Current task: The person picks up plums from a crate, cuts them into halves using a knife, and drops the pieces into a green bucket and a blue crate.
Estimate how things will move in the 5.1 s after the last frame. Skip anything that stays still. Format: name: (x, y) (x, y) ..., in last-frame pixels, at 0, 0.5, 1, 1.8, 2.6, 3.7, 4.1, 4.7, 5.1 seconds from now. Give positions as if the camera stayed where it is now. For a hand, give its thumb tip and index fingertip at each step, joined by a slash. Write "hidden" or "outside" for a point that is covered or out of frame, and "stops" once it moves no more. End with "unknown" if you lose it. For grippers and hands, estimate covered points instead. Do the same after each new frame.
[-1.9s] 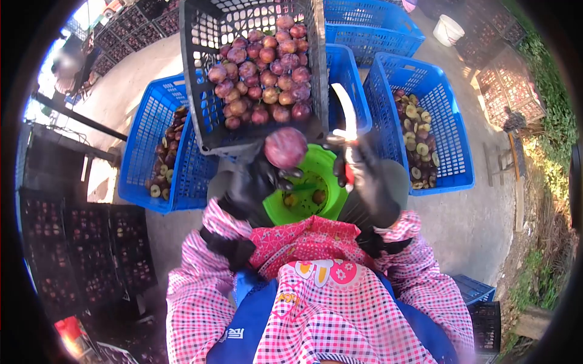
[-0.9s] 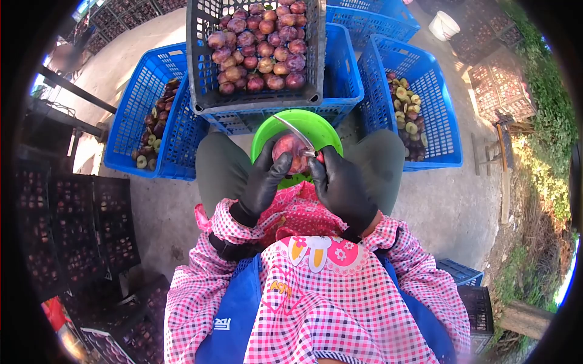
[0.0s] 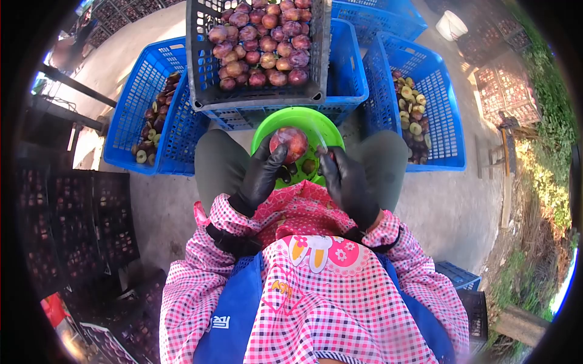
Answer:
curved knife with red handle: (323, 147) (301, 159) (298, 160) (307, 168) (311, 170) (323, 129) (313, 143) (308, 142) (431, 98)
large purple-red plum: (289, 145) (288, 143) (292, 146) (293, 148) (298, 149) (304, 151) (308, 159) (286, 171) (413, 96)
left hand: (282, 144)/(291, 136) (287, 144)/(286, 133) (273, 144)/(294, 144) (292, 152)/(288, 126) (292, 148)/(300, 132) (295, 152)/(303, 134) (291, 151)/(310, 149) (273, 144)/(302, 145) (154, 102)/(157, 100)
right hand: (317, 161)/(320, 155) (302, 175)/(308, 172) (296, 175)/(304, 173) (299, 181)/(305, 175) (304, 180)/(308, 174) (296, 166)/(312, 138) (293, 181)/(309, 147) (295, 166)/(303, 134) (408, 106)/(417, 95)

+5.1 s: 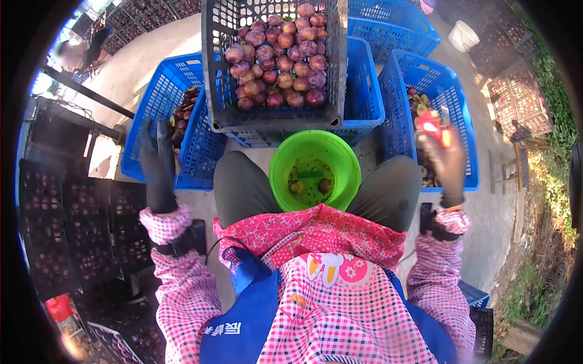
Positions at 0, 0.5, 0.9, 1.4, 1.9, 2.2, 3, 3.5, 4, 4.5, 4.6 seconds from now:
curved knife with red handle: (445, 127) (436, 131) (358, 130) (307, 175) (309, 161) (342, 126) (316, 181) (315, 181) (319, 182) stops
orange-red plum: (251, 89) (265, 104) (278, 119) (298, 180) (299, 172) (294, 143) (302, 164) (307, 168) (311, 166) stops
left hand: (173, 127)/(176, 123) (264, 89)/(265, 84) (253, 105)/(284, 108) (280, 166)/(308, 172) (291, 158)/(306, 157) (278, 142)/(301, 135) (290, 166)/(302, 153) (297, 169)/(305, 154) (310, 173)/(308, 151) stops
right hand: (423, 136)/(432, 123) (431, 138)/(429, 136) (358, 148)/(354, 141) (313, 193)/(320, 189) (318, 171)/(318, 180) (342, 143)/(331, 152) (315, 196)/(322, 194) (311, 194)/(320, 192) (313, 194)/(319, 186) stops

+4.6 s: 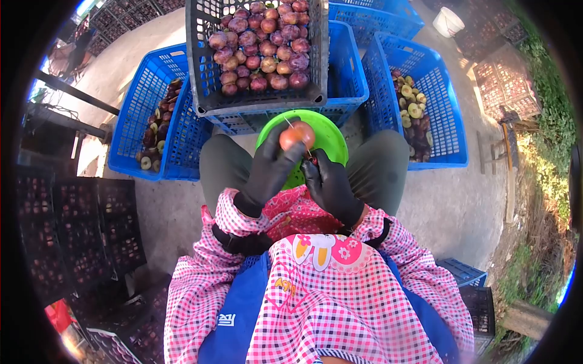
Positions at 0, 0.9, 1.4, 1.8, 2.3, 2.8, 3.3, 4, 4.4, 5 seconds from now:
curved knife with red handle: (308, 153) (315, 129) (314, 138) (414, 91) (426, 98) (375, 100) (294, 150) (299, 154) (334, 128) (304, 157)
orange-red plum: (297, 137) (304, 149) (311, 169) (226, 136) hidden hidden hidden hidden hidden hidden
mottled red plum: (218, 40) (218, 40) (218, 40) (218, 40) (233, 53) (258, 76) (284, 154) (290, 160) (304, 146) (289, 143)
left hand: (293, 140)/(296, 123) (285, 140)/(303, 134) (309, 183)/(322, 173) (217, 137)/(222, 119) (231, 46)/(229, 35) (236, 69)/(264, 68) (263, 140)/(297, 138) (275, 137)/(298, 145) (292, 145)/(305, 145) (286, 149)/(289, 135)
right hand: (303, 167)/(308, 162) (293, 162)/(306, 140) (310, 170)/(310, 152) (412, 116)/(401, 107) (417, 104)/(416, 101) (374, 113)/(365, 107) (297, 166)/(306, 158) (307, 171)/(311, 170) (318, 142)/(313, 145) (306, 172)/(314, 167)

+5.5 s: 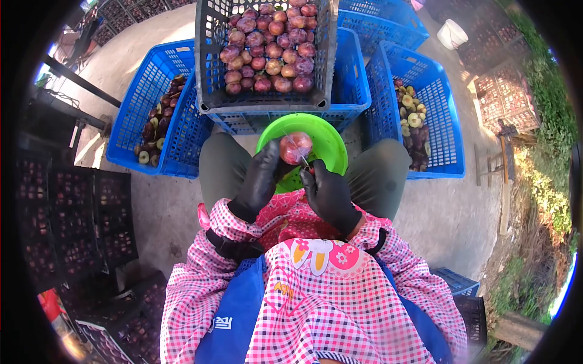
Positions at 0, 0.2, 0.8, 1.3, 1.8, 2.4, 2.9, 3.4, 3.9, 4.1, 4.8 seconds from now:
curved knife with red handle: (304, 161) (308, 162) (312, 161) (309, 154) (323, 140) (347, 110) (444, 101) (421, 117) (328, 108) (308, 134) (311, 150)
mottled red plum: (295, 147) (302, 147) (303, 144) (293, 149) (309, 160) (293, 163) (419, 98) hidden hidden hidden hidden
pinkish-red plum: (230, 54) (230, 54) (230, 54) (230, 54) (230, 54) (230, 54) (230, 54) (230, 54) (270, 98) (284, 136) (294, 154)
left hand: (282, 144)/(297, 138) (287, 140)/(306, 136) (295, 145)/(299, 130) (297, 157)/(288, 134) (287, 143)/(309, 145) (289, 151)/(313, 158) (160, 101)/(159, 99) (233, 54)/(233, 45) (262, 98)/(276, 87) (275, 139)/(286, 124) (298, 163)/(294, 138)
right hand: (301, 173)/(309, 173) (302, 173)/(310, 169) (305, 173)/(312, 169) (308, 167)/(309, 167) (292, 174)/(311, 149) (347, 132)/(326, 132) (424, 103)/(433, 97) (415, 123)/(414, 125) (329, 125)/(326, 120) (308, 150)/(313, 150) (309, 166)/(320, 164)

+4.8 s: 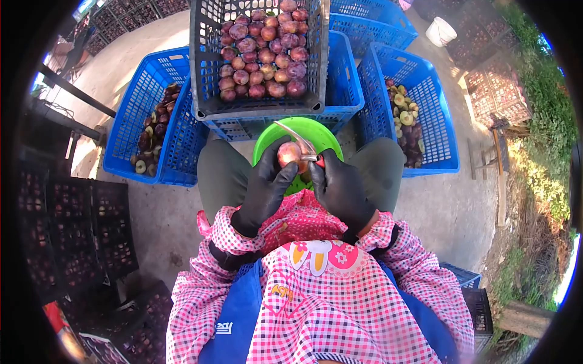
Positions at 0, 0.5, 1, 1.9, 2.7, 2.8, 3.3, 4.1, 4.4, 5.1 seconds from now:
curved knife with red handle: (309, 152) (311, 155) (304, 159) (308, 162) (306, 156) (306, 157) (305, 161) (311, 166) (308, 161) (299, 169)
pinkish-red plum: (292, 157) (295, 149) (294, 149) (302, 143) (297, 140) (298, 141) (299, 147) (300, 146) (297, 146) (305, 180)
left hand: (296, 165)/(291, 141) (284, 150)/(285, 133) (287, 153)/(277, 130) (278, 137)/(306, 130) (282, 141)/(294, 128) (285, 144)/(293, 129) (285, 142)/(298, 134) (298, 152)/(303, 137) (292, 149)/(294, 135) (295, 162)/(312, 160)
right hand: (308, 168)/(318, 165) (312, 171)/(317, 169) (304, 175)/(312, 174) (305, 177)/(314, 171) (304, 171)/(314, 170) (303, 171)/(313, 170) (301, 175)/(310, 172) (304, 176)/(312, 171) (304, 178)/(308, 172) (293, 192)/(302, 166)

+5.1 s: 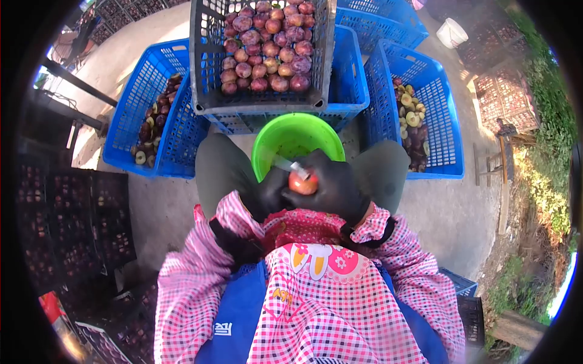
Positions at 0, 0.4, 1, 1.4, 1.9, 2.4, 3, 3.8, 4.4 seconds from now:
curved knife with red handle: (297, 169) (329, 112) (306, 141) (363, 102) (370, 96) (309, 154) (304, 164) stops
pinkish-red plum: (302, 182) (292, 161) (297, 183) (306, 155) (306, 155) hidden hidden hidden hidden
dusky red plum: (279, 84) (279, 84) (279, 84) (284, 78) (290, 72) (293, 151) (294, 154) (296, 155) (303, 156)
left hand: (293, 162)/(312, 160) (283, 137)/(309, 160) (301, 153)/(315, 149) (288, 85)/(282, 79) (288, 85)/(287, 83) (272, 144)/(293, 144) (280, 153)/(298, 144) (285, 148)/(304, 141) (291, 152)/(308, 141)
right hand: (289, 194)/(300, 166) (339, 129)/(313, 130) (299, 165)/(295, 152) (352, 114)/(349, 113) (368, 107)/(356, 106) (311, 173)/(315, 167) (303, 181)/(309, 176) (304, 185)/(312, 179) (306, 181)/(312, 169)

